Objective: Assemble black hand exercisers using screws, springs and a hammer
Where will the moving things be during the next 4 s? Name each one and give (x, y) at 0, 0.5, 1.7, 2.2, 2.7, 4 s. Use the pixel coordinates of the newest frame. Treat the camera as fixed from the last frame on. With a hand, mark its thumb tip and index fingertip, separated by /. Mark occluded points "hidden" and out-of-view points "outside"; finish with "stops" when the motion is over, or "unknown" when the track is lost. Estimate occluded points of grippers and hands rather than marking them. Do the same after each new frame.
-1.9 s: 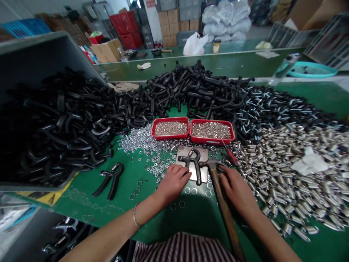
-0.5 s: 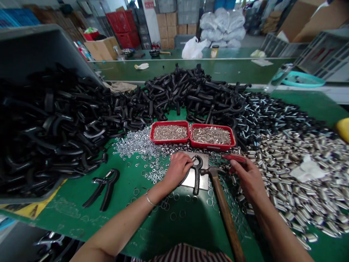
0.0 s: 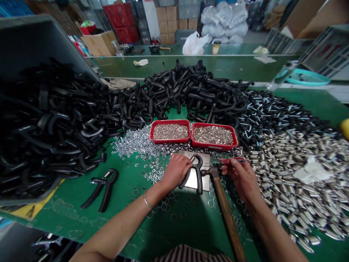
red-handled screwdriver: (226, 161) (224, 164) (208, 162) (208, 160) (213, 156) (204, 148)
left hand: (193, 165)/(192, 165) (192, 166)/(191, 166) (189, 165)/(188, 165) (188, 175)/(189, 176) (189, 175)/(189, 174) (186, 182)/(190, 182)
right hand: (233, 159)/(230, 161) (222, 165)/(222, 162) (217, 179)/(219, 168) (205, 159)/(213, 165) (212, 157)/(216, 162) (205, 145)/(203, 152)

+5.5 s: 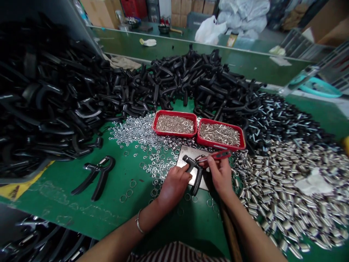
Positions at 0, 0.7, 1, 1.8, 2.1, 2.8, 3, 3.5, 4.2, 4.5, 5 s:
red-handled screwdriver: (215, 156) (210, 162) (207, 160) (219, 161) (219, 159) (215, 162) (215, 162) (210, 163) (203, 149) (229, 149) (223, 157)
right hand: (209, 159)/(210, 158) (203, 164)/(202, 163) (200, 163)/(202, 162) (214, 162)/(214, 160) (211, 161)/(211, 160) (206, 164)/(206, 162) (207, 163)/(208, 161) (202, 165)/(203, 163) (197, 155)/(198, 157) (227, 148)/(223, 149) (224, 158)/(216, 156)

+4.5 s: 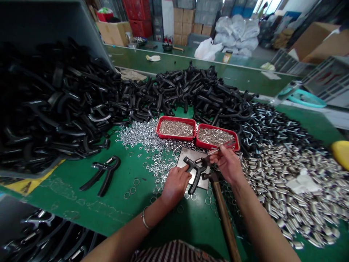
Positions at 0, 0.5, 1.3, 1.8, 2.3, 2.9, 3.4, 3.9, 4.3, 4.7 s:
red-handled screwdriver: (222, 148) (217, 155) (186, 141) (189, 144) (197, 154) (198, 156) (197, 156) (196, 155) (195, 156) (175, 165)
wooden-handled claw hammer: (223, 211) (223, 211) (222, 213) (237, 206) (249, 198) (261, 173) (257, 170) (262, 181) (256, 199) (256, 199)
left hand: (190, 177)/(190, 177) (189, 177)/(190, 177) (195, 153)/(196, 154) (194, 155)/(197, 155) (199, 165)/(201, 162) (201, 162)/(201, 159) (201, 164)/(201, 160) (198, 168)/(200, 167) (191, 179)/(192, 180) unknown
right hand: (220, 147)/(218, 149) (218, 156)/(212, 155) (219, 208)/(220, 188) (228, 198)/(225, 179) (237, 189)/(237, 168) (253, 181)/(240, 153) (249, 177)/(237, 150) (248, 183)/(242, 159) (218, 175)/(219, 156) (205, 152)/(201, 153)

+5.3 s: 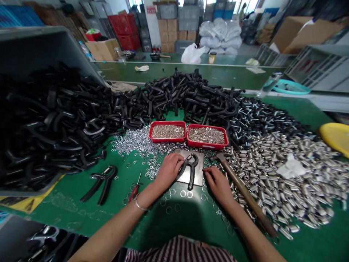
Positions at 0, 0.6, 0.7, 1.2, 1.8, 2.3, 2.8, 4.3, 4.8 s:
left hand: (183, 162)/(184, 162) (188, 169)/(190, 168) (186, 163)/(187, 163) (188, 162)/(188, 161) (190, 163)/(189, 164) (188, 163)/(187, 163) (188, 163)/(188, 162) (191, 177)/(194, 179) (185, 180)/(189, 177)
right hand: (208, 173)/(204, 172) (207, 171)/(203, 169) (207, 171)/(203, 169) (207, 170)/(203, 169) (207, 170)/(203, 169) (207, 170)/(203, 169) (207, 170)/(203, 169) (192, 186)/(189, 180) (190, 181)/(187, 178)

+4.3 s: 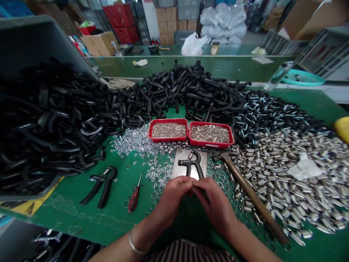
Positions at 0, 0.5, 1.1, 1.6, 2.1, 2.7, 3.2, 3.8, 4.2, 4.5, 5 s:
left hand: (194, 181)/(196, 183) (187, 185)/(191, 180) (189, 180)/(191, 175) (189, 172)/(190, 164) (193, 167)/(192, 159) stops
right hand: (195, 191)/(191, 185) (193, 185)/(189, 183) (194, 178)/(192, 178) (203, 167)/(203, 167) (202, 161)/(203, 162) (197, 162)/(196, 164) (194, 161)/(194, 163) (195, 161)/(195, 162) (196, 162)/(195, 162) (196, 163)/(194, 162) (197, 160)/(195, 162)

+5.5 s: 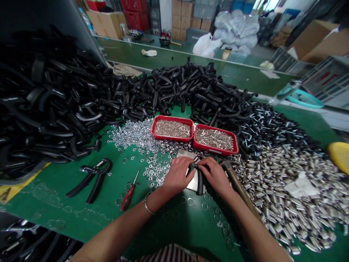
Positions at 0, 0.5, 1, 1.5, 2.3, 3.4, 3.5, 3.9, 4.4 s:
wooden-handled claw hammer: (246, 199) (246, 199) (246, 199) (246, 199) (246, 199) (246, 199) (253, 207) (254, 194) (230, 184)
left hand: (195, 170)/(195, 163) (194, 170)/(195, 163) (195, 170)/(194, 163) (191, 200)/(193, 197) (193, 183)/(193, 184) (196, 168)/(197, 167) (197, 169)/(198, 166) (194, 173)/(190, 163) (193, 173)/(190, 164)
right hand: (200, 165)/(198, 166) (199, 165)/(198, 168) (214, 179)/(212, 177) (187, 230)/(183, 228) (210, 200)/(206, 195) (223, 184)/(220, 177) (233, 187)/(233, 178) (241, 187)/(241, 182) (215, 180)/(218, 184)

